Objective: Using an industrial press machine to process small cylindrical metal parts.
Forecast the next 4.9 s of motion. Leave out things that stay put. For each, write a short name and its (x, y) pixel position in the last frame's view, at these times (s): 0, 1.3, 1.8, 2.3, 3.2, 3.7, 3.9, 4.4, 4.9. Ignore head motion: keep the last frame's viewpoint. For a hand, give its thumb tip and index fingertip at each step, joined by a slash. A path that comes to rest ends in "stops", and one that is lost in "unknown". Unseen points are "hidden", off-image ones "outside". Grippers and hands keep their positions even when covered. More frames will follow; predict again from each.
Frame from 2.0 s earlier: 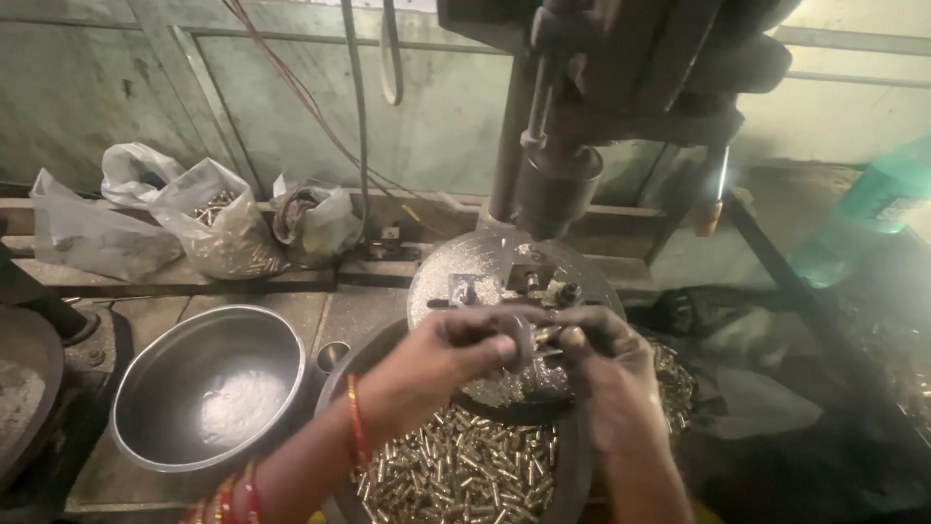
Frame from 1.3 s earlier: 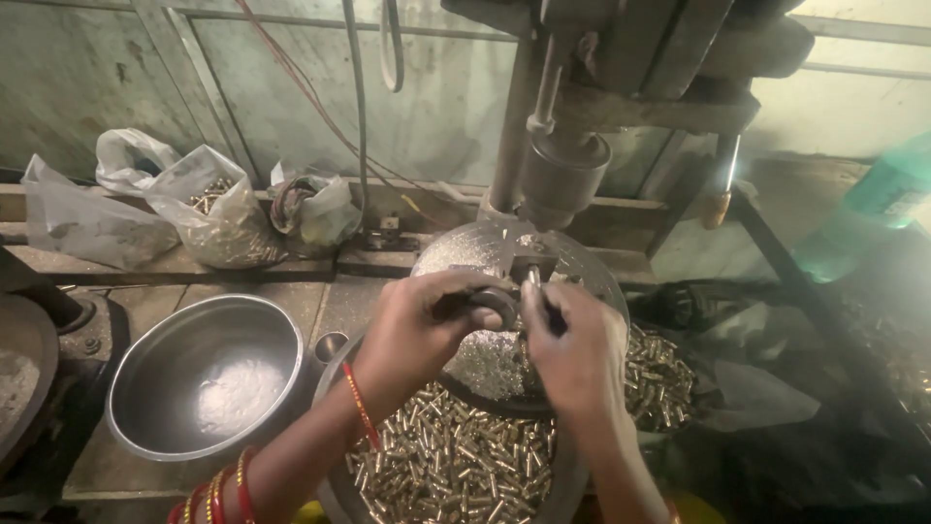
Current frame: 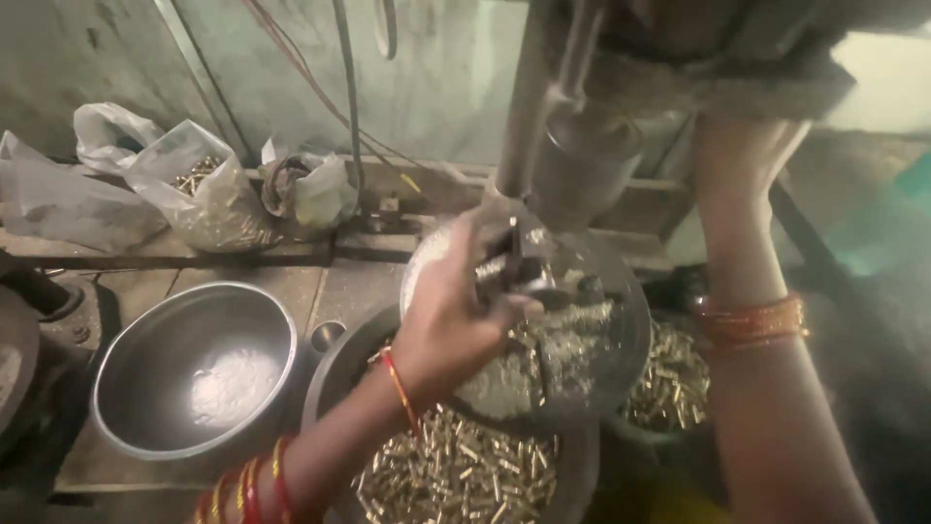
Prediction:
round metal holder disc: (524, 291) (515, 319) (528, 336) (523, 299) (536, 290) (554, 290) (555, 286) (538, 326) (510, 311)
small brass pins: hidden hidden (560, 333) (541, 274) hidden hidden hidden hidden hidden
left hand: (522, 297)/(504, 210) (514, 336)/(532, 295) (526, 340)/(552, 309) (508, 308)/(525, 275) (534, 295)/(503, 214) (542, 306)/(555, 263) (547, 309)/(560, 262) (550, 347)/(563, 322) (512, 322)/(520, 291)
right hand: (731, 78)/(754, 42) (677, 333)/(673, 314) (579, 328)/(583, 312) (586, 314)/(581, 300) (705, 65)/(734, 38) (653, 297)/(644, 277) (645, 339)/(643, 323) (648, 338)/(648, 327) (691, 314)/(692, 290)

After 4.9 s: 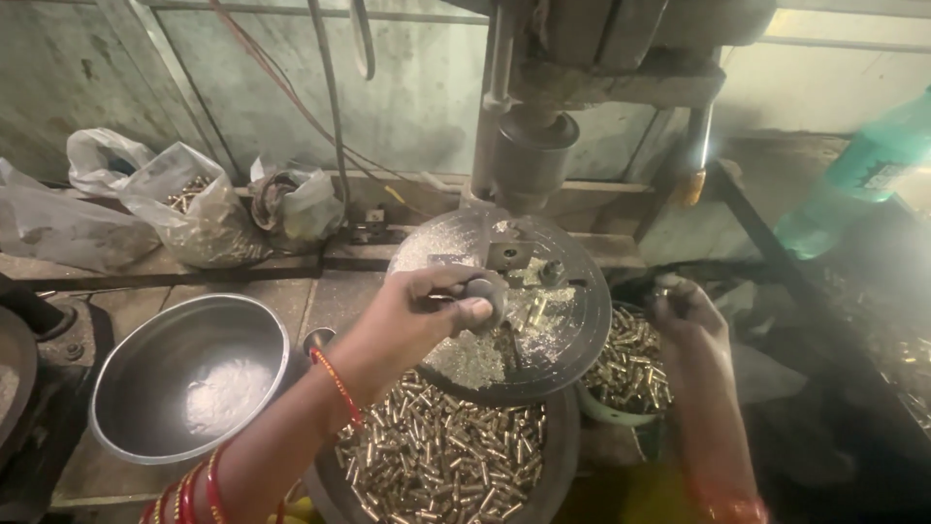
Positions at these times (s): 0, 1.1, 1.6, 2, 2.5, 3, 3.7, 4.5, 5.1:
round metal holder disc: (484, 300) (512, 281) (511, 273) (517, 280) (524, 276) (496, 297) (502, 298) (508, 267) (514, 285)
small brass pins: (665, 293) (535, 301) hidden hidden hidden hidden hidden hidden hidden
left hand: (485, 309)/(493, 282) (499, 317)/(511, 266) (497, 277)/(478, 188) (500, 277)/(478, 210) (528, 292)/(528, 252) (503, 313)/(521, 282) (499, 309)/(509, 281) (506, 268)/(471, 185) (505, 284)/(472, 221)
right hand: (653, 302)/(653, 280) (564, 301)/(555, 287) (657, 107)/(685, 51) (648, 77)/(675, 50) (599, 331)/(601, 329) (628, 318)/(630, 303) (563, 304)/(556, 280) (679, 136)/(757, 74) (652, 96)/(678, 71)

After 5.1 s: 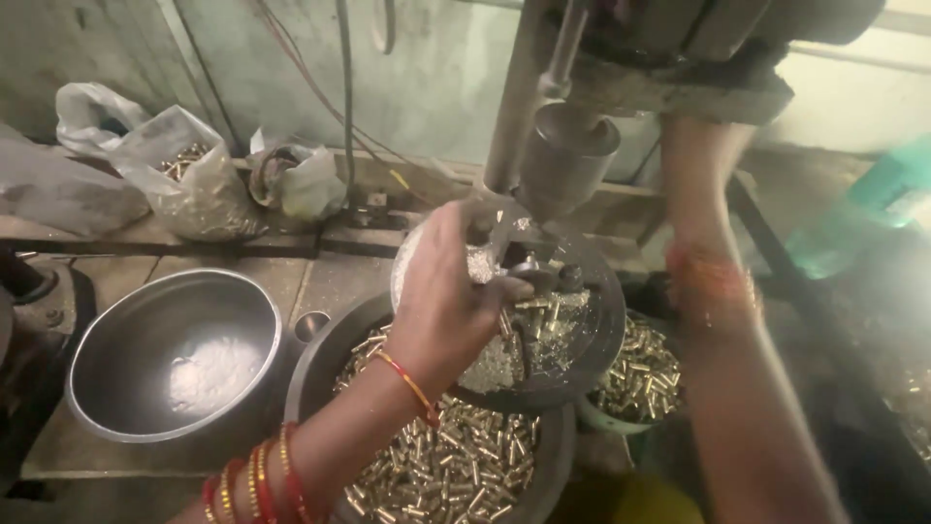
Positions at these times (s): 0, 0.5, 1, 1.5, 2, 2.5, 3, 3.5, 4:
round metal holder disc: (528, 279) (537, 266) (487, 282) (511, 300) (520, 268) (511, 271) (517, 264) (530, 265) (485, 270)
small brass pins: hidden hidden (637, 282) (544, 303) hidden hidden hidden hidden hidden
left hand: (517, 278)/(488, 210) (529, 281)/(541, 248) (495, 292)/(509, 262) (508, 301)/(531, 275) (495, 303)/(511, 253) (521, 271)/(491, 184) (518, 263)/(469, 193) (529, 280)/(537, 252) (476, 270)/(489, 249)
right hand: (674, 91)/(703, 66) (602, 325)/(605, 310) (638, 299)/(650, 281) (556, 295)/(555, 278) (567, 293)/(565, 274) (694, 90)/(739, 18) (684, 111)/(713, 92) (579, 330)/(588, 326) (643, 290)/(645, 269)

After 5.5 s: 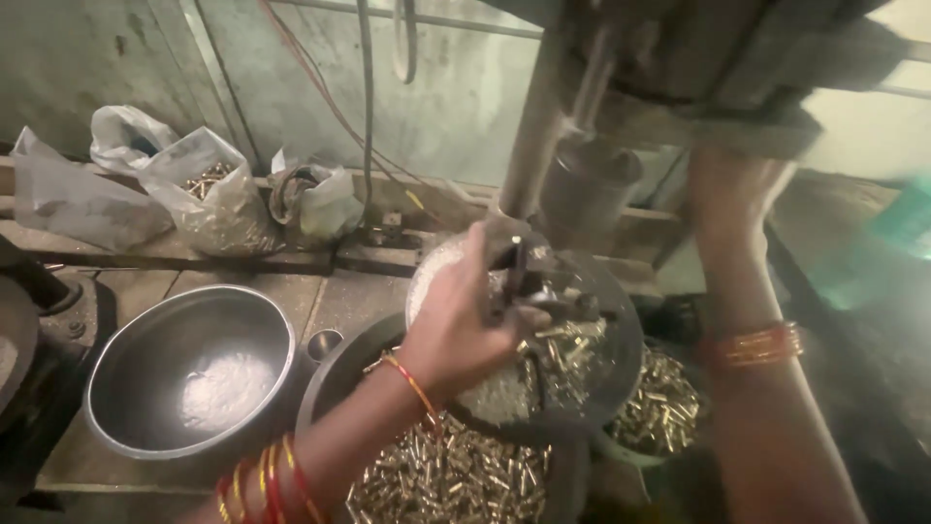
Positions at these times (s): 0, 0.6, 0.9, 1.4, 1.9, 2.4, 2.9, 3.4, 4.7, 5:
round metal holder disc: (529, 310) (546, 308) (554, 307) (506, 314) (525, 315) (539, 306) (536, 311) (549, 307) (544, 326) (542, 310)
small brass pins: hidden hidden hidden (659, 314) (565, 309) hidden hidden hidden hidden hidden
left hand: (538, 313)/(513, 239) (537, 319)/(550, 290) (560, 320)/(565, 297) (509, 315)/(527, 290) (524, 331)/(529, 293) (544, 313)/(495, 210) (537, 313)/(521, 232) (538, 316)/(549, 284) (543, 328)/(560, 303) (529, 311)/(542, 296)
right hand: (718, 134)/(733, 97) (642, 295)/(649, 295) (593, 351)/(588, 355) (669, 326)/(674, 307) (583, 326)/(587, 300) (604, 325)/(612, 307) (722, 121)/(765, 83) (658, 266)/(663, 249) (583, 328)/(585, 302) (599, 320)/(599, 301)

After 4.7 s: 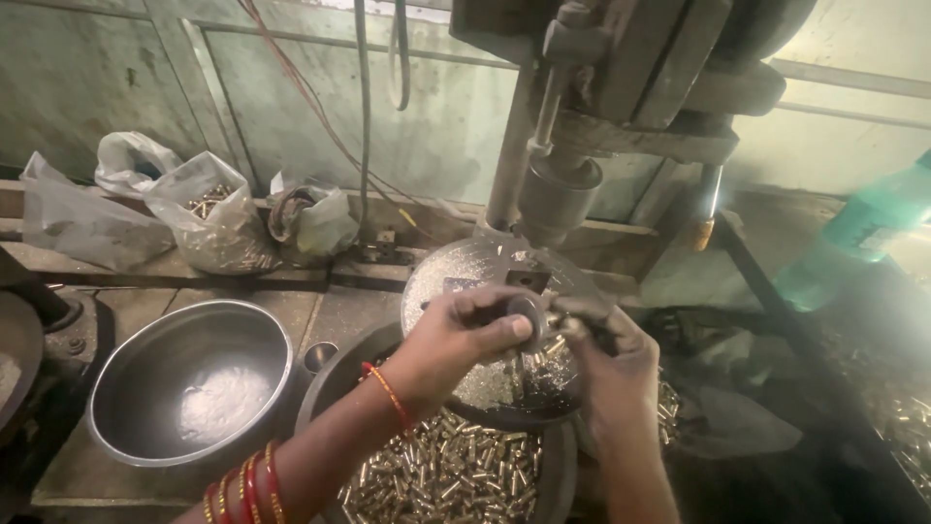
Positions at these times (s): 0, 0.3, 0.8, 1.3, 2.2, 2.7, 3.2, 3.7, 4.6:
round metal holder disc: (524, 323) (521, 308) (521, 300) (529, 296) (490, 327) (527, 317) (523, 329) (520, 298) (530, 289)
left hand: (523, 324)/(538, 303) (510, 309)/(521, 295) (526, 303)/(493, 226) (525, 297)/(495, 229) (501, 343)/(510, 331) (524, 317)/(546, 295) (519, 343)/(532, 321) (501, 309)/(498, 261) (523, 288)/(486, 228)
right hand: (560, 325)/(561, 302) (573, 318)/(573, 300) (667, 181)/(733, 121) (655, 149)/(680, 129) (593, 363)/(593, 348) (581, 316)/(586, 301) (565, 318)/(561, 303) (568, 313)/(564, 296) (655, 151)/(675, 150)

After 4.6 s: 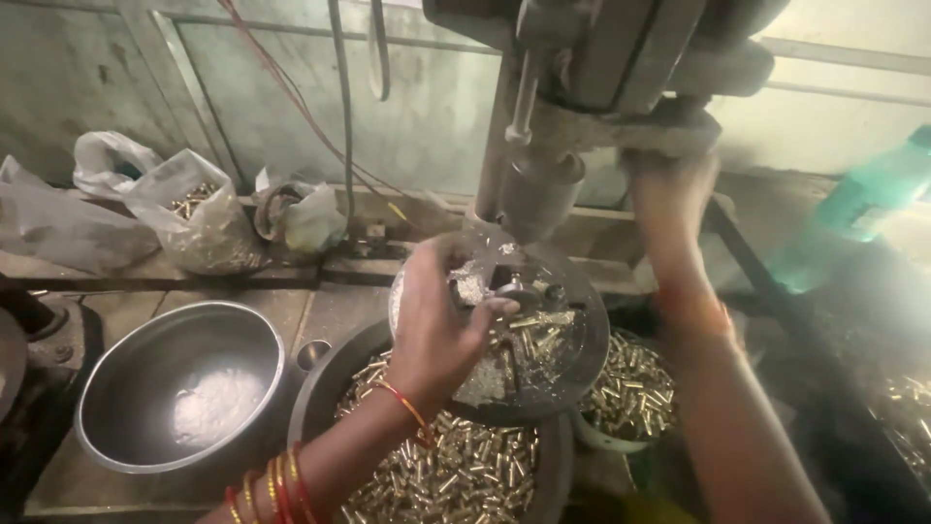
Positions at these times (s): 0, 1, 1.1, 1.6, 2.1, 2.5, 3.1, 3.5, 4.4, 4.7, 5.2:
round metal holder disc: (514, 300) (486, 311) (496, 318) (503, 329) (507, 306) (499, 299) (501, 302) (510, 301) (476, 306) (483, 305) (526, 338)
small brass pins: hidden (609, 306) (556, 313) (534, 331) hidden hidden hidden hidden hidden hidden hidden
left hand: (507, 298)/(464, 237) (487, 318)/(506, 299) (495, 316)/(515, 293) (497, 327)/(517, 315) (483, 327)/(499, 285) (504, 299)/(468, 227) (478, 304)/(468, 249) (509, 308)/(519, 284) (484, 314)/(474, 280) (496, 314)/(497, 281) (525, 355)/(548, 324)
right hand: (642, 143)/(663, 141) (625, 314)/(629, 302) (579, 317)/(584, 301) (547, 315)/(544, 293) (561, 313)/(557, 297) (662, 203)/(721, 151) (637, 144)/(654, 129) (641, 366)/(642, 345) (617, 369)/(614, 365) (632, 356)/(629, 345) (581, 314)/(581, 293)

